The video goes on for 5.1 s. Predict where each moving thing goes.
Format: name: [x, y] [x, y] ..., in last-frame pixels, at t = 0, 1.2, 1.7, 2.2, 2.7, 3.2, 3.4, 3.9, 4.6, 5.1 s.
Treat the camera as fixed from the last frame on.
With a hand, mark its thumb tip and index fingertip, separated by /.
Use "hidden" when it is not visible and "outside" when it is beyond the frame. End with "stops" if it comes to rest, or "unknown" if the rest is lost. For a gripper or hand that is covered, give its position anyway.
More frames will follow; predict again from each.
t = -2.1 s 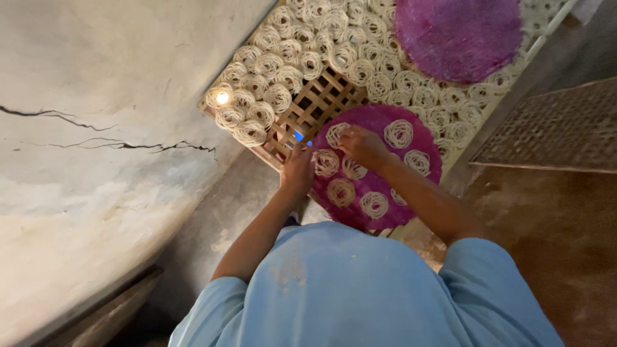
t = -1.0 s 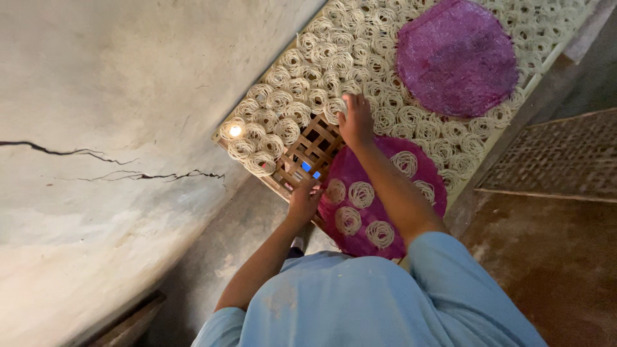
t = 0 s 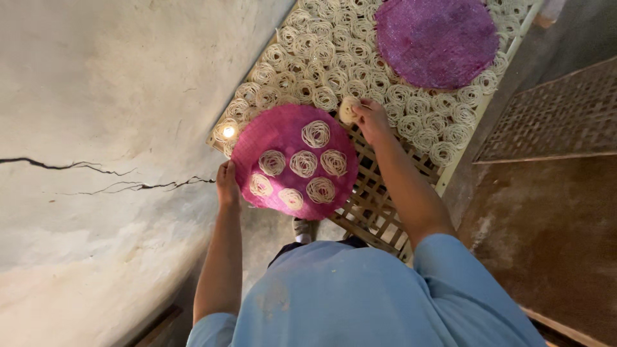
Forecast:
pink round mat: [294, 162] [295, 162] [284, 163] [297, 158] [282, 157] [285, 156] [291, 156] [283, 151] [280, 158] [283, 141]
coiled noodle nest: [260, 185] [308, 160] [358, 120] stops
coiled noodle nest: [272, 162] hidden [268, 159] [326, 147] [383, 136] [378, 131] stops
coiled noodle nest: [290, 199] hidden [285, 199] [282, 195] [279, 191] [278, 194] [285, 183] [342, 169] [397, 143] [396, 141]
coiled noodle nest: [304, 164] hidden [299, 164] [298, 161] [298, 158] [296, 160] [297, 159] [303, 156] [297, 160] [315, 149]
coiled noodle nest: [320, 190] [320, 190] [315, 191] [319, 191] [309, 188] [308, 188] [311, 187] [310, 188] [310, 189] [301, 187]
coiled noodle nest: [334, 162] hidden [330, 164] [328, 164] [326, 163] [325, 164] [327, 162] [325, 162] [327, 163] [321, 165]
left hand: [230, 154]/[237, 153] [256, 177]/[261, 167] [246, 174]/[248, 172] [277, 164]/[284, 156] [245, 160]/[258, 149] [263, 194]/[261, 192] [268, 190]/[265, 182] [268, 181]/[270, 177] [265, 183]/[260, 176] [288, 166]/[295, 156]
right hand: [351, 98]/[353, 94] [326, 153]/[323, 152] [363, 115]/[367, 111] [302, 156]/[304, 148] [390, 131]/[382, 131] [382, 132]/[395, 122] [347, 152]/[353, 144] [351, 165]/[349, 159] [399, 145]/[411, 135] [310, 157]/[312, 150]

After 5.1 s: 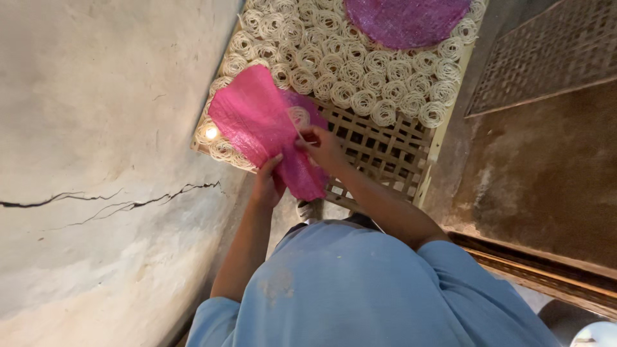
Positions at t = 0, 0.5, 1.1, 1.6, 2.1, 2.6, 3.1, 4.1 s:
pink round mat: [268, 133] [271, 145] [259, 140] [285, 129] [267, 139] [260, 144] [250, 142] [249, 161]
coiled noodle nest: [302, 135] [385, 123] [403, 122] stops
coiled noodle nest: [296, 175] [286, 175] [280, 174] [316, 152] [423, 135] stops
coiled noodle nest: [298, 118] [305, 119] [294, 118] [301, 119] [291, 125] [291, 127] [290, 119] [290, 101]
coiled noodle nest: [311, 150] [305, 153] [301, 151] [295, 155] [289, 159] [292, 161] [288, 163] [278, 168]
left hand: [278, 157]/[284, 145] [240, 165]/[249, 152] [263, 188]/[260, 185] [288, 161]/[290, 151] [255, 185]/[250, 174] [265, 183]/[258, 176] [266, 178]/[265, 166] [249, 194]/[243, 185]
right hand: [299, 144]/[300, 136] [393, 117]/[392, 113] [403, 125]/[414, 112] [317, 154]/[314, 151] [426, 127]/[420, 130] [420, 135]/[436, 122] [289, 169]/[289, 161] [294, 100]/[292, 80]

